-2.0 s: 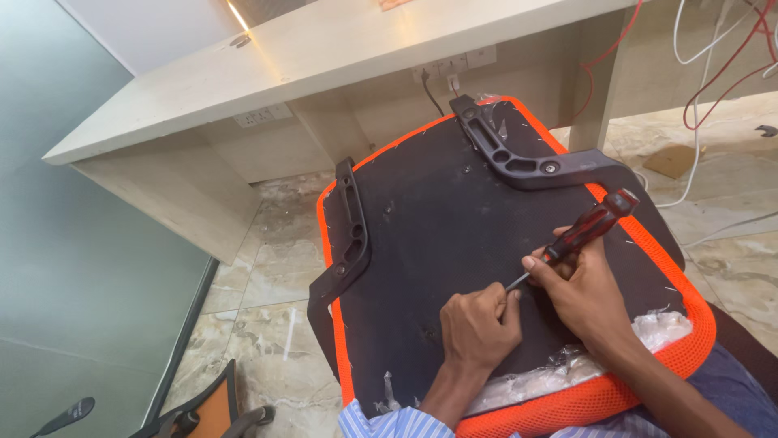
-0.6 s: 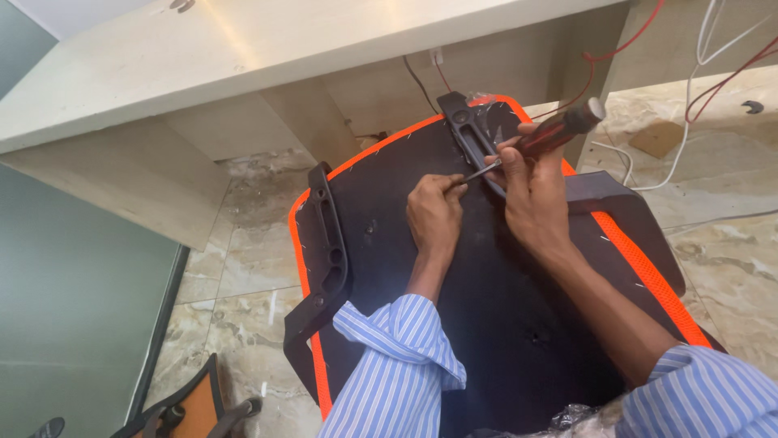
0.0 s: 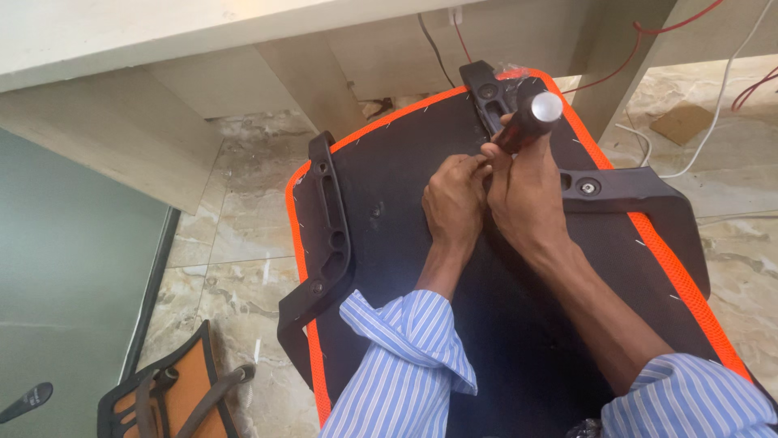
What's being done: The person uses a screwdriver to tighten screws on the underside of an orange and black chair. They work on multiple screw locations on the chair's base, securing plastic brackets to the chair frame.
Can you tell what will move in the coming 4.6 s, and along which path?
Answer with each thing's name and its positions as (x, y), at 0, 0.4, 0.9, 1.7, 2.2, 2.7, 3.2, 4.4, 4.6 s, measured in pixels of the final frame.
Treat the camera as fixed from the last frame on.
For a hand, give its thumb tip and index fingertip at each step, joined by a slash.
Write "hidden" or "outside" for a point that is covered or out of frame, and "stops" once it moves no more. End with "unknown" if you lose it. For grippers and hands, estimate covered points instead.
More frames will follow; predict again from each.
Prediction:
red and black screwdriver: (515, 134) (490, 119) (486, 124) (469, 84) (466, 86) (465, 82) (493, 104) (474, 110) (480, 113)
left hand: (488, 164)/(484, 159) (484, 163)/(483, 158) (484, 152)/(477, 168) (474, 153)/(467, 162) (480, 156)/(467, 163) (484, 149)/(475, 159) (475, 166)/(471, 161) (491, 157)/(481, 156) (494, 152)/(485, 159)
right hand: (493, 148)/(512, 121) (474, 133)/(493, 115) (458, 137)/(489, 119) (457, 111)/(477, 86) (412, 82)/(456, 68) (431, 74)/(472, 59) (456, 123)/(490, 74) (443, 123)/(479, 78) (450, 126)/(490, 78)

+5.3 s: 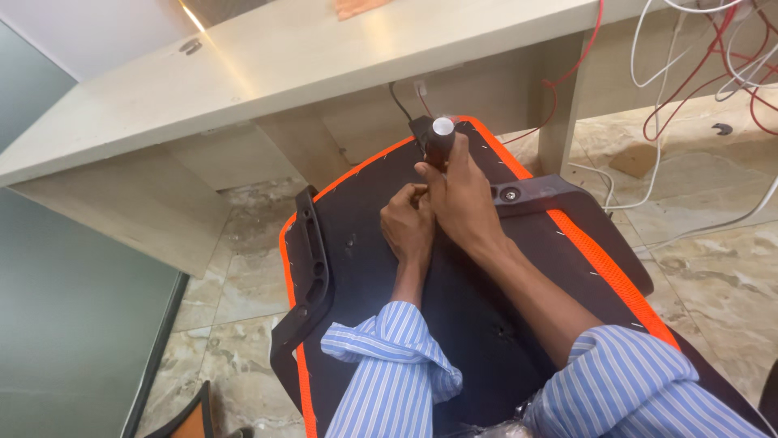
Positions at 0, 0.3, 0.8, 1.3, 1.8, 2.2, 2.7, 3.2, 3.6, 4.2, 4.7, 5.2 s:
red and black screwdriver: (438, 151) (433, 165) (440, 179) (430, 163) (411, 161) (407, 152) (421, 147) (422, 156) (410, 147) (388, 158) (391, 163) (403, 150)
right hand: (422, 164)/(445, 144) (419, 177)/(442, 144) (423, 186)/(440, 154) (415, 176)/(433, 138) (402, 176)/(418, 139) (399, 170)/(414, 138) (417, 158)/(422, 133) (402, 169)/(421, 145) (410, 161)/(412, 126) (401, 178)/(394, 144) (380, 180)/(390, 153) (398, 168)/(408, 138)

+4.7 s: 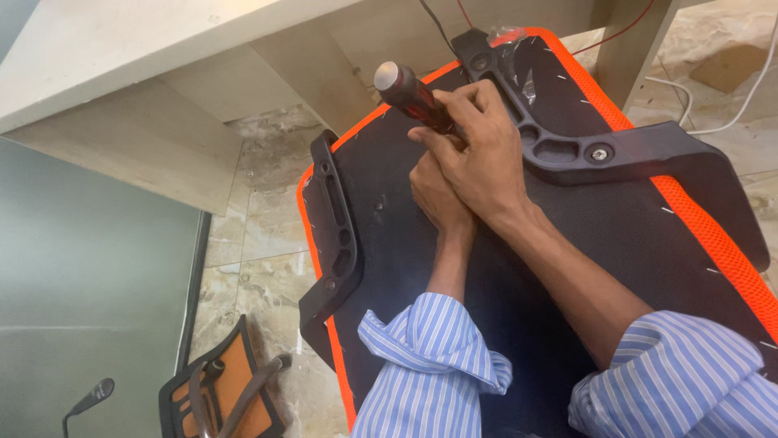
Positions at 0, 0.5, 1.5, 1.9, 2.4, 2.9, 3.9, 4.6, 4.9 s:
red and black screwdriver: (429, 111) (450, 92) (477, 76) (450, 93) (452, 96) (446, 108) (464, 93) (439, 96) (458, 100)
left hand: (465, 137)/(464, 152) (475, 136)/(474, 151) (477, 138)/(474, 140) (466, 135)/(472, 138) (471, 139)/(471, 147) stops
right hand: (413, 133)/(429, 96) (439, 119)/(458, 75) (468, 116)/(484, 68) (464, 126)/(468, 92) (472, 131)/(468, 82) (469, 132)/(466, 99) (467, 128)/(477, 93) (451, 143)/(463, 106) (460, 134)/(468, 124)

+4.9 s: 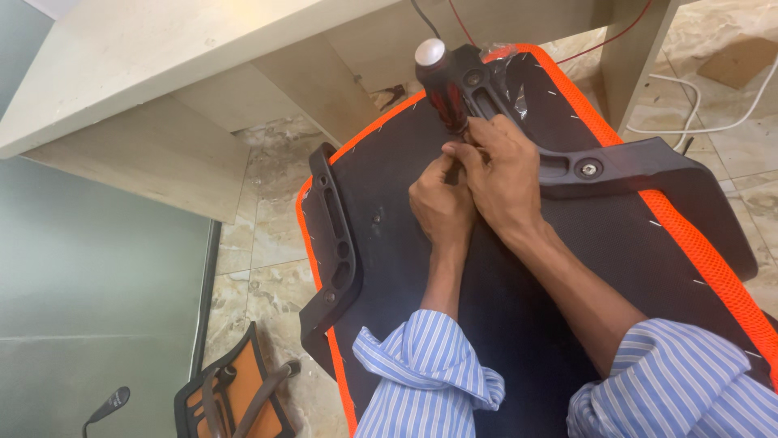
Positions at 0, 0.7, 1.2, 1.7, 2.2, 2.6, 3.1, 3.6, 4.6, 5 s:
red and black screwdriver: (452, 113) (462, 108) (447, 114) (440, 124) (434, 129) (452, 117) (464, 122) (445, 125) (455, 132) (446, 138)
left hand: (463, 152)/(463, 155) (467, 149)/(464, 146) (461, 152)/(463, 158) (469, 153)/(473, 163) (455, 151)/(462, 166) (474, 157)/(475, 162) (465, 154)/(463, 154) (469, 155)/(471, 167) (476, 160)/(474, 172) (465, 158)/(468, 173)
right hand: (454, 146)/(462, 136) (466, 141)/(465, 120) (450, 148)/(459, 128) (461, 150)/(452, 106) (448, 154)/(457, 136) (467, 145)/(460, 115) (455, 153)/(466, 135) (463, 150)/(457, 120) (467, 151)/(463, 122) (460, 156)/(463, 135)

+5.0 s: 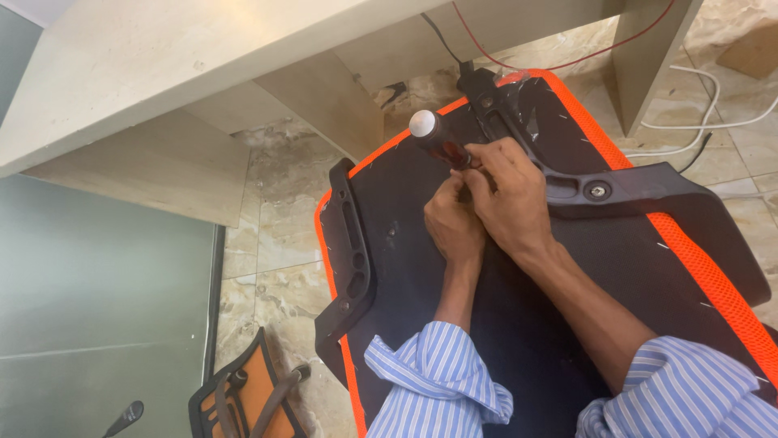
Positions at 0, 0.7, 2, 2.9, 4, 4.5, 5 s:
red and black screwdriver: (451, 152) (481, 144) (457, 128) (445, 135) (457, 146) (466, 145) (492, 127)
left hand: (469, 170)/(473, 184) (479, 174)/(483, 184) (477, 173)/(478, 177) (475, 170)/(478, 185) (484, 177)/(480, 191) stops
right hand: (465, 170)/(468, 150) (467, 168)/(484, 149) (458, 150)/(468, 108) (443, 156)/(460, 121) (448, 161)/(463, 141) (454, 162)/(465, 136) (459, 150)/(472, 134)

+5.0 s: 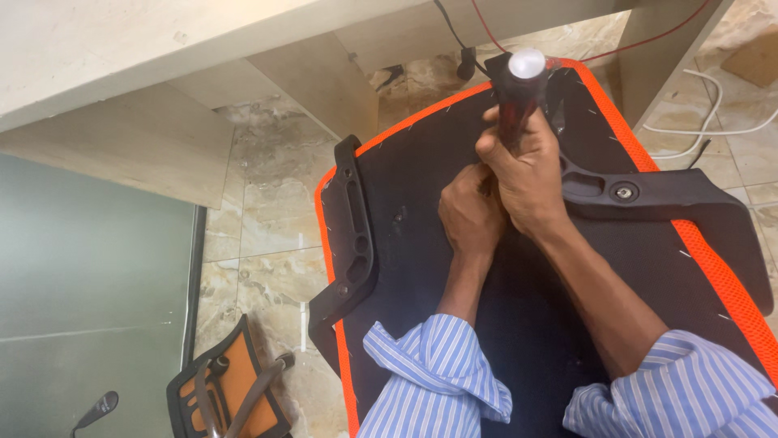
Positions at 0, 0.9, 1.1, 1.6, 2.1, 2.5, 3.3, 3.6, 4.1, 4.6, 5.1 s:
red and black screwdriver: (514, 116) (506, 109) (483, 117) (499, 101) (501, 108) (492, 115) (473, 132) (476, 115) (488, 104) (481, 109) (494, 109)
left hand: (497, 166)/(496, 173) (497, 167)/(497, 155) (493, 170)/(494, 165) (492, 162)/(493, 153) (494, 162)/(496, 161) (494, 160)/(493, 158) (490, 155)/(490, 166) stops
right hand: (478, 137)/(490, 122) (516, 129)/(510, 102) (505, 115)/(478, 117) (494, 113)/(488, 107) (483, 126)/(503, 100) (501, 140)/(502, 112) (504, 122)/(478, 133) (476, 130)/(488, 116) (489, 123)/(488, 108) (468, 125)/(476, 106) (464, 134)/(479, 99)

